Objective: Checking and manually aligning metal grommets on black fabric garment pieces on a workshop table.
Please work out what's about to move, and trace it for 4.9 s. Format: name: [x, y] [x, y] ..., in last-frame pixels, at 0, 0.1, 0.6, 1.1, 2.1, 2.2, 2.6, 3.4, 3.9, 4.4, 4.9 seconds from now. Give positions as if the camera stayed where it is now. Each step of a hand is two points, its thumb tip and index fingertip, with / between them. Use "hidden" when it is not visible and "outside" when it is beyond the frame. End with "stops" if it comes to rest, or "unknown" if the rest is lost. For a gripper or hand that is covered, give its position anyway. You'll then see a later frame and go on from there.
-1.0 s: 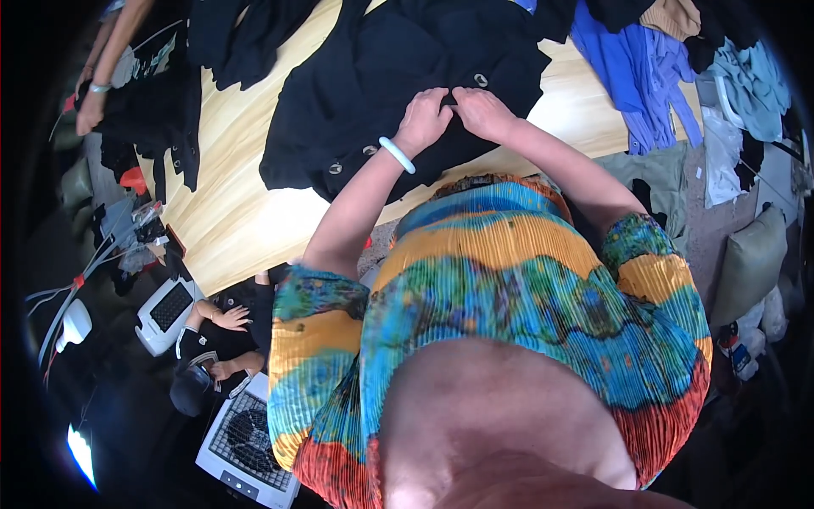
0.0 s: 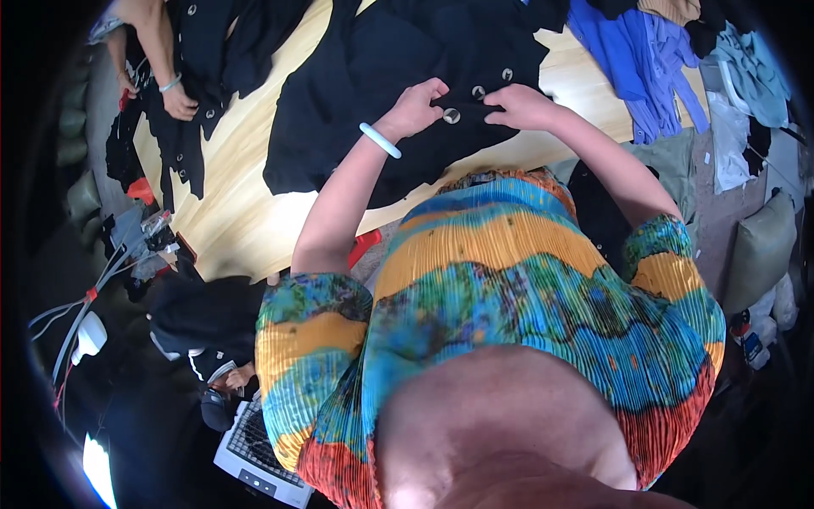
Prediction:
black knit cardigan with buttons: [397, 89] [401, 82] [413, 80] [411, 79] [411, 80] [412, 81] [411, 81] [409, 82] [411, 81] [413, 80] [417, 78]
left hand: [446, 112]/[447, 94] [454, 104]/[453, 87] [467, 93]/[460, 83] [465, 90]/[459, 82] [486, 79]/[467, 72] [484, 77]/[461, 67] [484, 89]/[461, 72] [491, 100]/[484, 87] [480, 91]/[483, 75] [484, 91]/[486, 71] [510, 84]/[488, 74]
right hand: [492, 119]/[495, 112] [507, 121]/[509, 115] [501, 106]/[500, 103] [504, 104]/[500, 97] [494, 100]/[490, 91] [493, 98]/[489, 89] [493, 102]/[490, 95] [497, 100]/[503, 96] [497, 100]/[497, 94] [499, 97]/[497, 100] [529, 129]/[530, 123]

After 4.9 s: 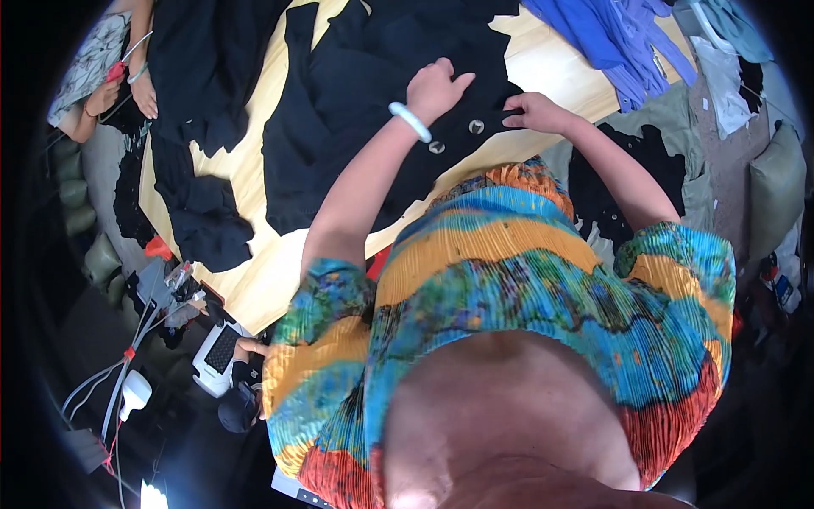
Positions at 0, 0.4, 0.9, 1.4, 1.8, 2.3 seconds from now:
left hand: [473, 84]/[450, 78] [487, 102]/[476, 87] [472, 58]/[464, 61] [476, 58]/[470, 59] [484, 91]/[471, 83] [476, 86]/[469, 77]
right hand: [505, 124]/[505, 117] [513, 120]/[513, 113] [495, 82]/[491, 75] [494, 75]/[488, 63] [497, 82]/[494, 71] [500, 83]/[494, 75]

